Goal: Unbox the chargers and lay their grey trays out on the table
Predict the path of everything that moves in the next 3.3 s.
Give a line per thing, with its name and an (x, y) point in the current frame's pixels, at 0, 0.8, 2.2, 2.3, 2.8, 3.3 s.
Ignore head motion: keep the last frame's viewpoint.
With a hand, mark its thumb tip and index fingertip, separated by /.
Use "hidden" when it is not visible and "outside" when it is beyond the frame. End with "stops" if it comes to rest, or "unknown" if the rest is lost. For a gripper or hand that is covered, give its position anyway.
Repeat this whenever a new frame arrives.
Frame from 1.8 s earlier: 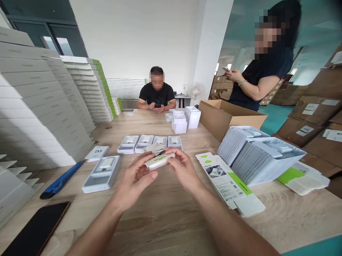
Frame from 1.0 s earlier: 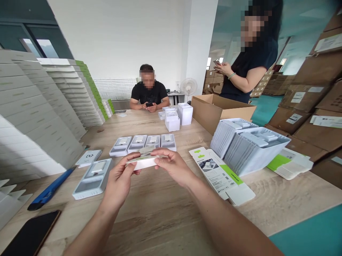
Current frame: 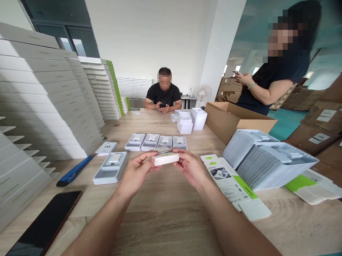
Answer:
white and green charger box: (166, 158) (163, 157) (150, 164) (147, 167) (147, 170) (158, 168)
left hand: (157, 157)/(158, 153) (157, 156)/(156, 153) (158, 170)/(156, 153) (156, 172)/(159, 156) (154, 177)/(162, 161) (157, 178)/(161, 157)
right hand: (178, 154)/(175, 151) (173, 155)/(171, 152) (165, 164)/(165, 150) (163, 170)/(163, 151) (163, 173)/(160, 159) (173, 168)/(164, 154)

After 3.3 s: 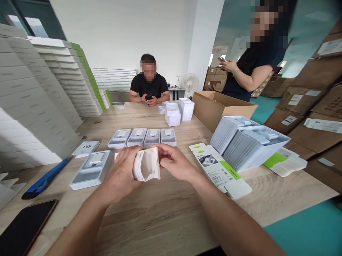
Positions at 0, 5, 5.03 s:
grey tray with charger: (168, 136) (163, 175) (163, 174)
left hand: (144, 174)/(146, 152) (135, 178)/(138, 170) (135, 178)/(138, 170)
right hand: (160, 162)/(149, 149) (171, 186)/(163, 165) (171, 185)/(164, 164)

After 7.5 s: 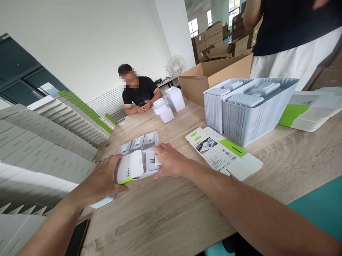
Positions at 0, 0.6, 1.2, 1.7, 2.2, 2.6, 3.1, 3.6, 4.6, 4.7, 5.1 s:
white and green charger box: (130, 167) (137, 164) (135, 177) (154, 182) (151, 194) (148, 201) (149, 174) (148, 173) (138, 148) (134, 150) (147, 148)
grey tray with charger: (150, 162) (152, 157) (131, 154) hidden hidden hidden hidden hidden hidden hidden hidden
left hand: (127, 184)/(125, 158) (135, 184)/(130, 156) (127, 171)/(138, 159) (132, 164)/(132, 158) (133, 167)/(139, 162) (135, 171)/(138, 168) (152, 179)/(141, 161) (148, 179)/(138, 161) (155, 181)/(152, 174) (155, 181)/(151, 173) (129, 176)/(128, 173)
right hand: (156, 182)/(152, 153) (148, 178)/(142, 143) (143, 163)/(140, 140) (147, 158)/(146, 152) (147, 158)/(146, 156) (145, 170)/(154, 169) (146, 158)/(151, 159) (143, 160)/(141, 162) (134, 162)/(130, 150) (131, 164)/(125, 153) (136, 162)/(150, 140)

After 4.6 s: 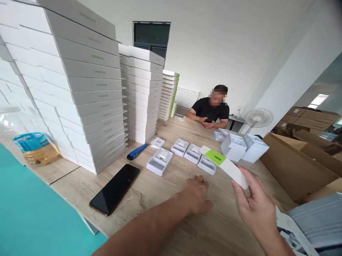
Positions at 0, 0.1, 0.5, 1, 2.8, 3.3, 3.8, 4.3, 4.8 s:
white and green charger box: (224, 166) (221, 165) (230, 174) (227, 177) (163, 149) (129, 156) (129, 156) (125, 159) (128, 160)
grey tray with charger: (160, 161) (160, 161) (160, 161) (161, 161) (176, 164) stops
black smartphone: (115, 188) (115, 188) (115, 188) (115, 188) (115, 188) (101, 199) (124, 200) (203, 223) (241, 225)
blue utility knife: (137, 151) (137, 151) (137, 151) (148, 147) (167, 153) stops
left hand: (214, 205)/(206, 192) (212, 203)/(205, 190) (196, 176)/(190, 169) (161, 157)/(154, 147) unknown
right hand: (235, 182)/(236, 168) (232, 181)/(231, 166) (243, 186)/(251, 176) (247, 189)/(250, 178) (173, 156)/(166, 145) (109, 179)/(111, 175) (102, 250)/(103, 208) (183, 249)/(177, 221) (215, 238)/(207, 217)

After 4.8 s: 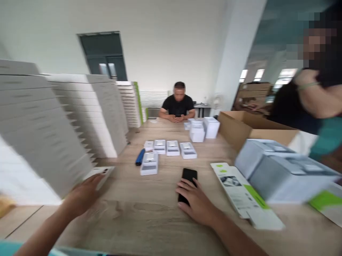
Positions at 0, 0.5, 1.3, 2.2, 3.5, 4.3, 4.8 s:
white and green charger box: (99, 176) (110, 172) stops
white and green charger box: (242, 193) (244, 189) (161, 157) (178, 170) (172, 166) (178, 169) (182, 153)
left hand: (99, 189)/(108, 175) (161, 171)/(161, 162) (161, 157)/(176, 158) (173, 163)/(179, 163) (168, 184)/(172, 155) (169, 178)/(177, 155) (178, 174)/(168, 146)
right hand: (180, 205)/(176, 193) (223, 187)/(229, 175) (165, 169)/(164, 167) (186, 160)/(182, 159) (180, 172)/(170, 169) (180, 168)/(182, 169) (189, 157)/(188, 154)

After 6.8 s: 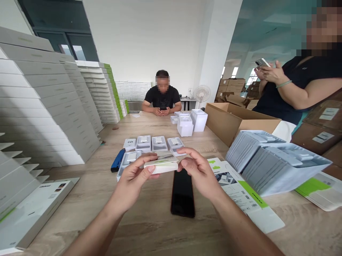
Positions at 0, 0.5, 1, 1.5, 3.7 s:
white and green charger box: (161, 164) (163, 164) (160, 165) (169, 185) hidden
left hand: (154, 165)/(158, 158) (156, 169)/(158, 161) (151, 163)/(156, 158) (153, 177)/(164, 159) unknown
right hand: (181, 162)/(176, 155) (175, 169)/(168, 162) (172, 167)/(167, 160) (190, 149)/(187, 146) (130, 152)/(126, 146)

